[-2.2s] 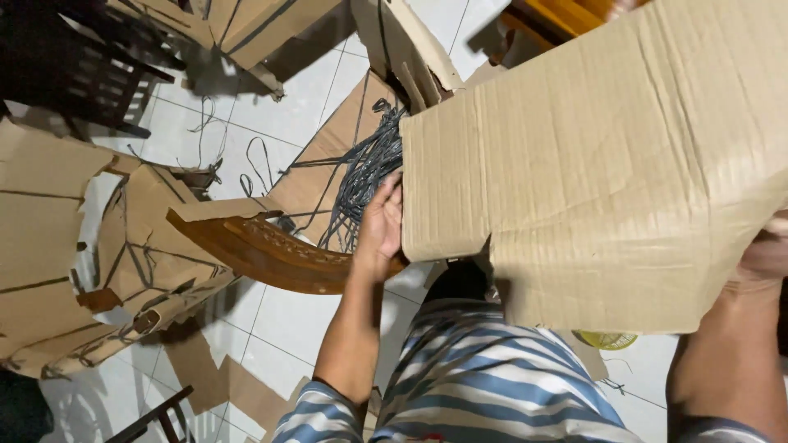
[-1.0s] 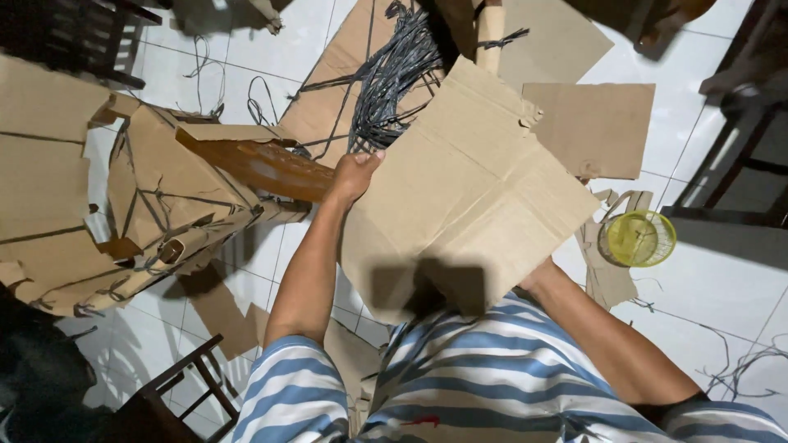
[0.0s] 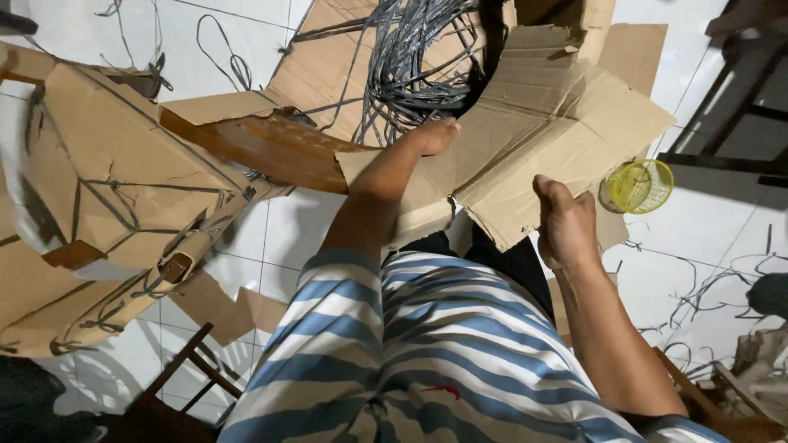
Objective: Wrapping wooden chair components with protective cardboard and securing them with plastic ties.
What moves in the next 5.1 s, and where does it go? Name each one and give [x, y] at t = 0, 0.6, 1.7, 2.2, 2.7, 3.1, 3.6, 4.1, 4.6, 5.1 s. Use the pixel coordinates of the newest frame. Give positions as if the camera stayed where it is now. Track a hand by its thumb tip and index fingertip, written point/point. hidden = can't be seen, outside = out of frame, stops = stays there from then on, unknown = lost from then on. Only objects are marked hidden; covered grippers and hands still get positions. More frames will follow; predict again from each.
brown cardboard sheet: [505, 148] [502, 145] [488, 153] [485, 155] [475, 162] [461, 161] [442, 153] [444, 151] [449, 133] [449, 142]
left hand: [457, 125]/[452, 122] [458, 128]/[458, 133] [448, 154]/[452, 140] [484, 124]/[454, 135] [470, 145]/[457, 149] [458, 139]/[453, 140] [370, 181]/[375, 180] [379, 198]/[373, 185] [484, 163]/[479, 149] [485, 164]/[487, 145]
right hand: [542, 177]/[545, 191] [505, 186]/[509, 200] [492, 184]/[491, 202] [499, 197]/[501, 198] [486, 196]/[483, 139] [483, 160]/[497, 156] [493, 167]/[495, 154] [506, 173]/[497, 141] [500, 171]/[499, 136] [520, 157]/[498, 146]

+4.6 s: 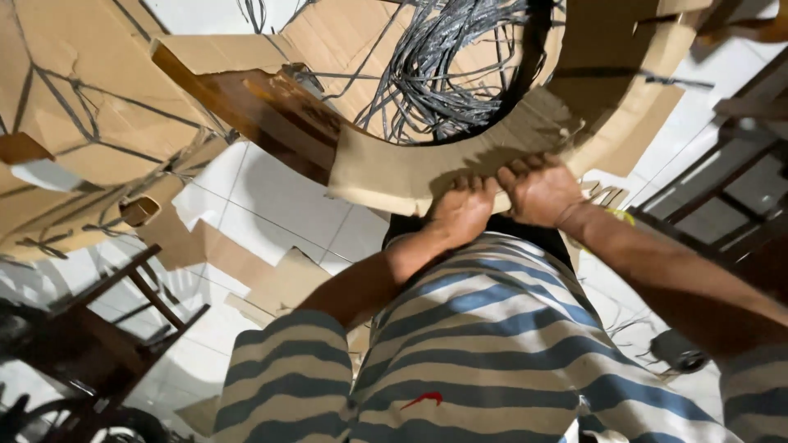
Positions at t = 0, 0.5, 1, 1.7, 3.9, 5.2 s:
brown cardboard sheet: [458, 160] [455, 164] [463, 164] [464, 163] [453, 172] [469, 172]
black plastic tie strand: hidden hidden hidden hidden [464, 95] [505, 213]
left hand: [483, 201]/[482, 186] [482, 198]/[491, 181] [380, 172]/[365, 175] [360, 165]/[358, 151] [481, 215]/[479, 190] [497, 221]/[493, 177]
right hand: [494, 211]/[504, 178] [517, 203]/[500, 183] [511, 198]/[498, 182] [490, 195]/[487, 184] [460, 81]/[462, 77] [519, 260]/[507, 257]

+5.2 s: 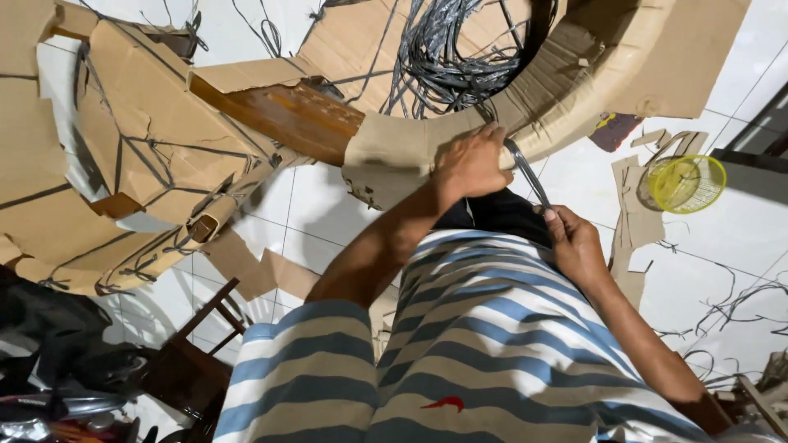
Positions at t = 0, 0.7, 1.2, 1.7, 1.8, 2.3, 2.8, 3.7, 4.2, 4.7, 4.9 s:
brown cardboard sheet: [474, 133] [470, 153] [451, 154] [413, 126] [420, 119] [421, 110] [477, 132] [490, 133] [491, 142] [491, 127] [488, 134]
black plastic tie strand: [522, 166] [512, 177] [480, 181] [457, 170] [457, 164] [449, 154] [433, 162] [501, 162] [538, 160] [553, 156] [545, 158]
left hand: [513, 175]/[503, 133] [519, 110]/[501, 115] [534, 123]/[512, 128] [522, 139]/[499, 140] [513, 140]/[490, 141] [520, 124]/[497, 125] [559, 116]/[536, 119] [509, 162]/[546, 132] [515, 169]/[528, 161] [529, 148]/[525, 153] [529, 139]/[532, 147]
right hand: [547, 212]/[535, 213] [553, 238]/[537, 243] [523, 234]/[508, 239] [495, 197]/[483, 196] [494, 193]/[482, 192] [503, 154]/[506, 134] [473, 166]/[473, 176] [511, 165]/[502, 183] [537, 174]/[533, 189] [575, 164]/[554, 185] [565, 183]/[563, 193]

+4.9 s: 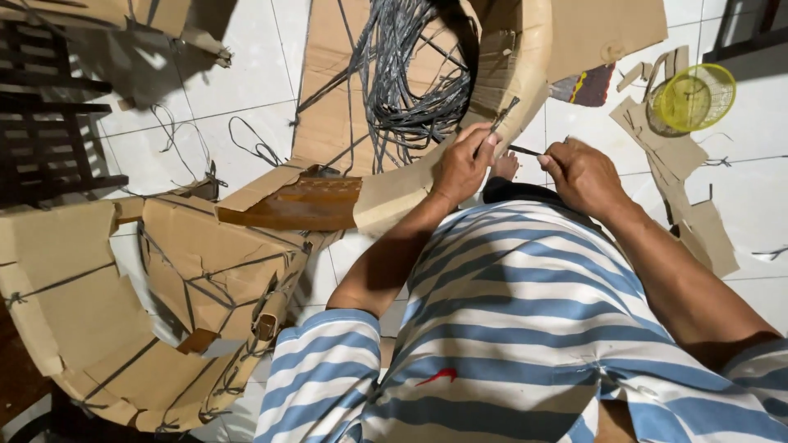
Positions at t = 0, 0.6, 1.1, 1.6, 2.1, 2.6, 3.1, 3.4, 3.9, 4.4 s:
black plastic tie strand: [515, 148] [490, 133] [502, 138] [489, 138] [485, 135] [480, 129] [482, 129] [487, 143] stops
left hand: [491, 139]/[499, 144] [490, 150]/[496, 156] [503, 135]/[499, 157] [492, 125]/[496, 143] [481, 121]/[488, 136] [479, 113]/[489, 129] [477, 117]/[476, 111] [489, 141]/[490, 137] [479, 154]/[486, 144] [450, 140]/[456, 143]
right hand: [543, 159]/[549, 168] [491, 140]/[502, 138] [513, 134]/[518, 141] [493, 146]/[500, 128] [487, 147]/[499, 144] [488, 147]/[490, 144] [502, 151]/[492, 156] [487, 147]/[488, 158] [489, 141]/[492, 153] [511, 146]/[525, 152]

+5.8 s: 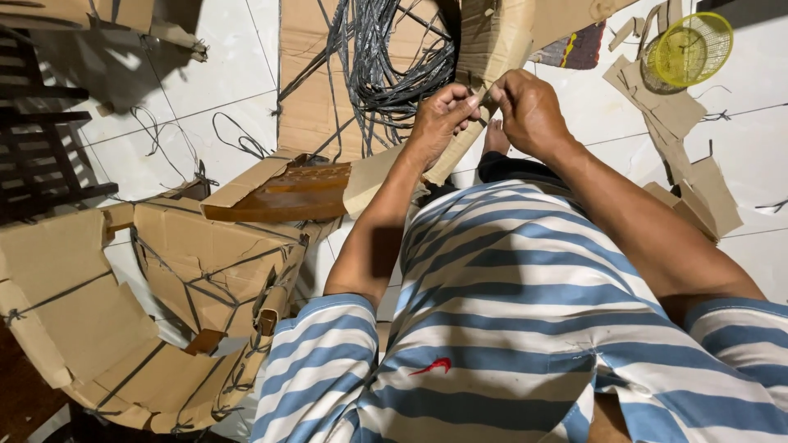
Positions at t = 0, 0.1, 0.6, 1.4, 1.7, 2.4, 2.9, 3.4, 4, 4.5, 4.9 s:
black plastic tie strand: [483, 98] [482, 95] [465, 100] [456, 106] [480, 115] [477, 96] [455, 93] [455, 93] [462, 97] [478, 104] [485, 112]
left hand: [476, 102]/[476, 101] [476, 101]/[476, 100] [454, 96]/[449, 85] [456, 114]/[461, 110] [461, 101]/[458, 103] [474, 103]/[469, 100] [468, 105]/[470, 111] [467, 98]/[466, 98] [469, 113]/[452, 85] [469, 112]/[467, 93] [492, 116]/[485, 106]
right hand: [495, 93]/[501, 106] [491, 88]/[499, 102] [471, 111]/[479, 114] [466, 103]/[467, 113] [519, 105]/[517, 116] [488, 88]/[494, 95] [467, 90]/[455, 77] [478, 101]/[468, 100] [475, 96]/[474, 98] [488, 111]/[491, 106] [490, 95]/[490, 99]

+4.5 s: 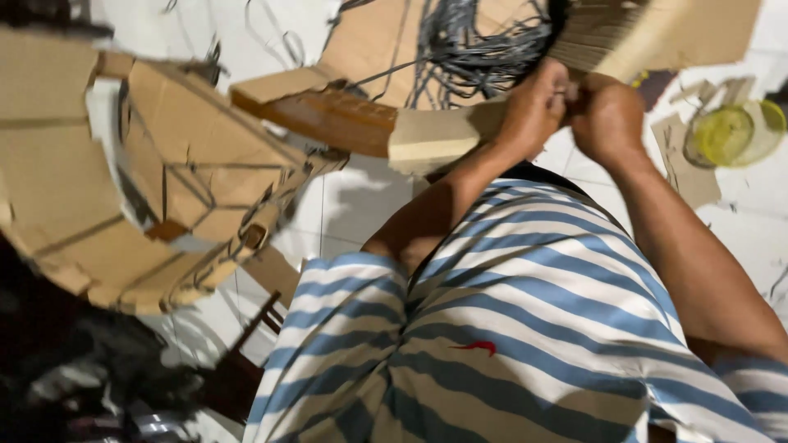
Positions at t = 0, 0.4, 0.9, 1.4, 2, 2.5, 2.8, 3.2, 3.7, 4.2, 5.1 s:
left hand: [554, 99]/[563, 78] [576, 113]/[575, 99] [556, 114]/[552, 112] [536, 94]/[545, 94] [533, 104]/[534, 96] [528, 144]/[537, 98] [524, 155]/[530, 125] [508, 214]/[495, 206] [506, 278]/[482, 285] [494, 315]/[484, 308] [451, 320]/[457, 320]
right hand: [572, 106]/[577, 102] [584, 90]/[582, 94] [566, 109]/[564, 91] [556, 88]/[554, 98] [573, 90]/[575, 94] [553, 163]/[549, 165] [569, 145]/[568, 146] [603, 151]/[597, 144] [565, 142]/[558, 138] [490, 177]/[498, 158] [392, 230]/[396, 214]

